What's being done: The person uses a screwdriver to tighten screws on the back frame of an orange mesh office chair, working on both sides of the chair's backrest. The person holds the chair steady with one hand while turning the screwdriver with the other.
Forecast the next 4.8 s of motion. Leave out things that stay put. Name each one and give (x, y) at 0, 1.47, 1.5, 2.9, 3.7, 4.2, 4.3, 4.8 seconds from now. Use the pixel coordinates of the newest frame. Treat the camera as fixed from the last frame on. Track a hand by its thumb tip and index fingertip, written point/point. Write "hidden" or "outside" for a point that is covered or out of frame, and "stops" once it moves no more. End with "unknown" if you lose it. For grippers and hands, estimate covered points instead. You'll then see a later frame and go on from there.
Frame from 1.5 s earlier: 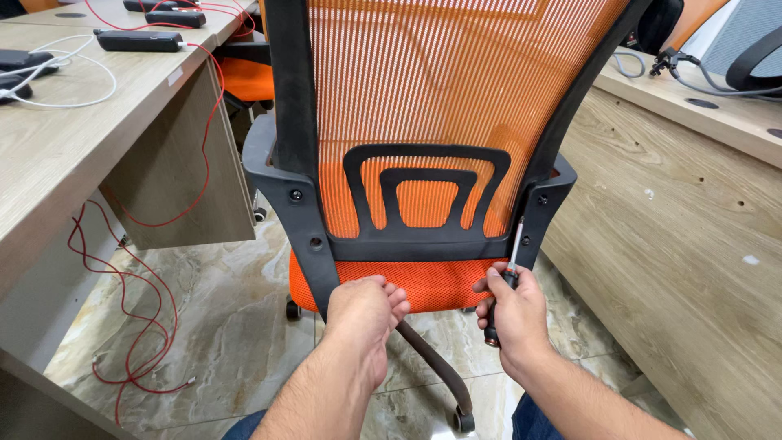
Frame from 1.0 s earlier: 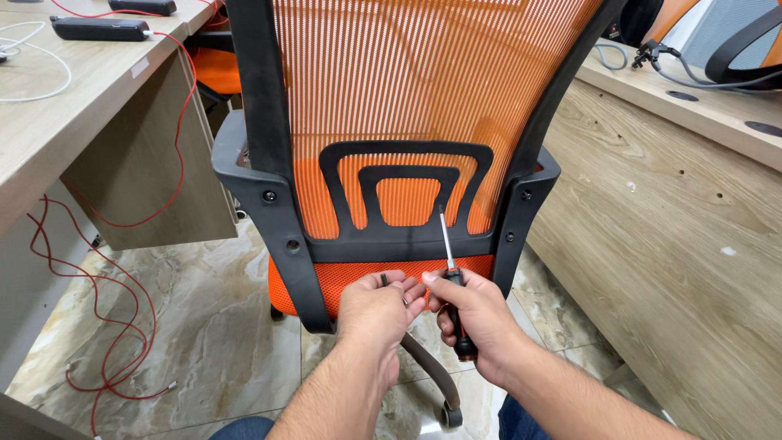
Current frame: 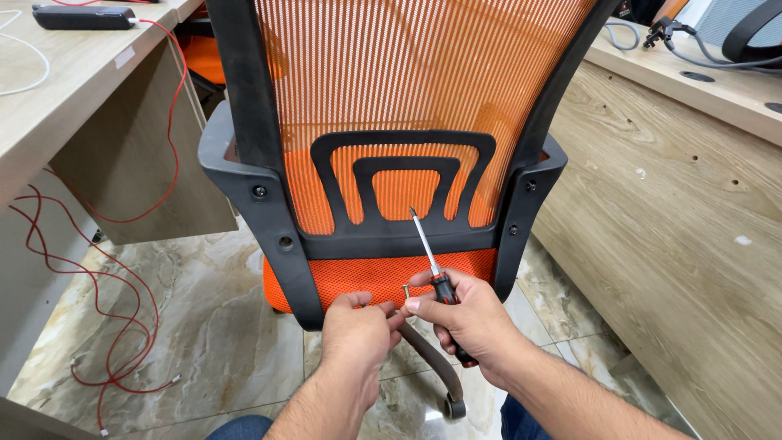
black and red screwdriver: (442, 287) (513, 289) (514, 289) (449, 273) (416, 276) (419, 276) (419, 275) (426, 271)
small dark bolt: (406, 292) hidden hidden hidden (279, 237) (297, 269) (299, 270) (310, 257)
left hand: (378, 308)/(372, 296) (288, 278)/(288, 290) (289, 276)/(283, 288) (363, 281)/(349, 288) (318, 224)/(250, 208) (290, 257)/(292, 243) (294, 260)/(294, 247) (259, 209)/(318, 212)
right hand: (409, 302)/(414, 287) (491, 286)/(493, 293) (490, 285)/(493, 289) (441, 291)/(429, 289) (424, 307)/(418, 277) (429, 303)/(419, 276) (430, 301)/(419, 274) (437, 299)/(428, 271)

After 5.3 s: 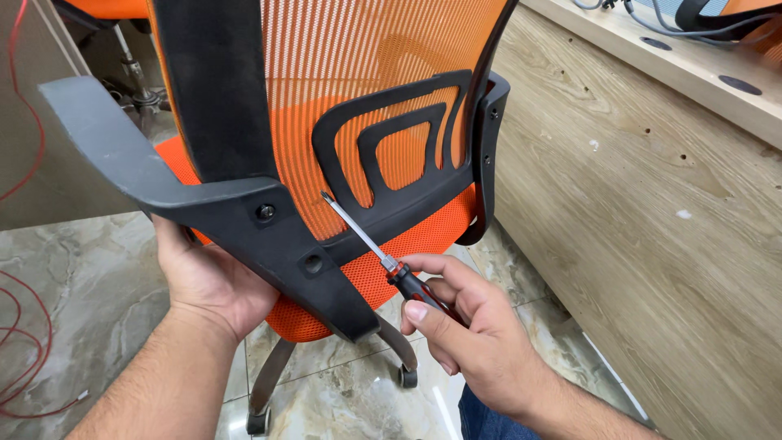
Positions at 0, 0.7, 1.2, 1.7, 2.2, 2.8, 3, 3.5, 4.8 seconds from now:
orange mesh office chair: (336, 171) (352, 182) (355, 185) (359, 185) (357, 185) (356, 184) (355, 183) (352, 183) (347, 185)
black and red screwdriver: (398, 273) (385, 290) (377, 289) (396, 296) (420, 295) (423, 296) (428, 289) (422, 283) (404, 284)
black round-head frame screw: (265, 213) (265, 213) (265, 213) (265, 213) (332, 234) (327, 237) (323, 241) (317, 233) (311, 239)
left hand: (150, 189)/(251, 173) (237, 176)/(172, 110) (284, 230)/(221, 163) (309, 241)/(236, 162) (324, 242)/(251, 167) (323, 240)/(254, 173) (322, 239)/(254, 172) (319, 238)/(248, 175) (313, 242)/(243, 181)
right hand: (415, 310)/(401, 270) (400, 326)/(386, 295) (384, 327)/(377, 294) (405, 339)/(394, 300) (431, 335)/(425, 286) (438, 338)/(431, 285) (448, 329)/(441, 277) (453, 320)/(420, 313) (433, 320)/(417, 265)

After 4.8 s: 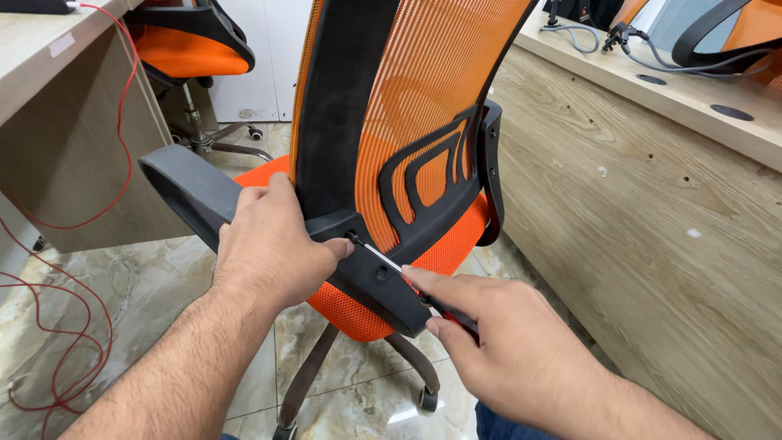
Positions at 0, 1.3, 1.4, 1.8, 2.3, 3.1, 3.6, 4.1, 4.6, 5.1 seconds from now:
black and red screwdriver: (419, 286) (441, 290) (441, 289) (438, 294) (443, 290) (437, 292) (440, 299) (458, 290) (448, 291) (449, 302)
right hand: (443, 315)/(430, 271) (472, 288)/(432, 283) (482, 274)/(434, 289) (430, 317)/(413, 278) (484, 271)/(436, 290) (461, 282)/(416, 306) (435, 331)/(419, 284) (474, 302)/(468, 282) (465, 332)/(457, 282) (460, 334)/(452, 291)

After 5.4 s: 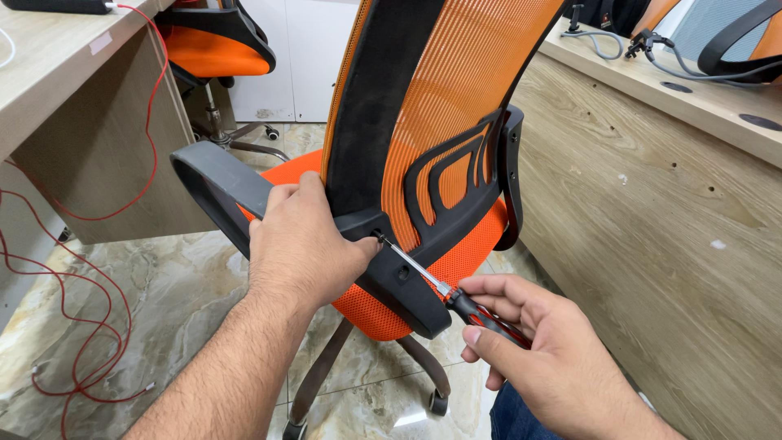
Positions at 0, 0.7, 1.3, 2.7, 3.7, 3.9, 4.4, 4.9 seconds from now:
black and red screwdriver: (461, 302) (453, 300) (457, 297) (462, 295) (459, 290) (457, 285) (449, 287) (452, 291)
right hand: (469, 337)/(462, 290) (466, 314)/(444, 302) (479, 293)/(454, 305) (487, 284)/(472, 301) (464, 316)/(469, 291) (456, 300)/(459, 288) (454, 294)/(447, 289) (453, 295)/(430, 290)

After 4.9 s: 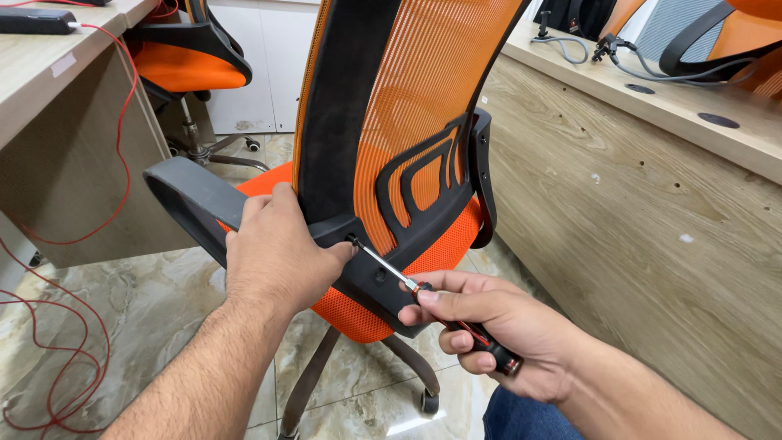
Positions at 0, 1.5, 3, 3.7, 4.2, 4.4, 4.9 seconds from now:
left hand: (347, 256)/(294, 209) (350, 259)/(296, 212) (351, 259)/(297, 212) (349, 260)/(297, 214) (341, 235)/(311, 221) (329, 198)/(302, 217) (326, 199)/(299, 222)
right hand: (425, 297)/(406, 293) (435, 330)/(413, 279) (432, 317)/(406, 280) (436, 296)/(405, 299) (458, 298)/(418, 284) (452, 295)/(409, 305) (427, 324)/(420, 289)

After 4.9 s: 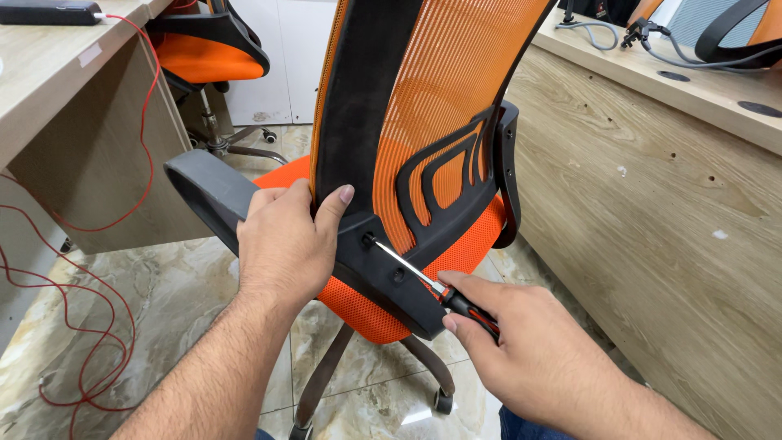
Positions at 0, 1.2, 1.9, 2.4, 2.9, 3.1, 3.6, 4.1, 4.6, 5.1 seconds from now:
black and red screwdriver: (451, 298) (458, 290) (456, 275) (460, 259) (463, 265) (460, 275) (455, 269) (457, 274) (460, 274) (448, 282)
left hand: (347, 192)/(319, 215) (350, 196)/(321, 214) (359, 236)/(323, 189) (364, 228)/(310, 198) (364, 234)/(314, 203) stops
right hand: (451, 324)/(443, 287) (466, 294)/(441, 304) (457, 297)/(427, 252) (466, 279)/(434, 243) (515, 232)/(467, 263) (476, 260)/(461, 282) (472, 264)/(456, 255) (459, 299)/(439, 260) (493, 255)/(462, 286) (459, 287)/(437, 287)

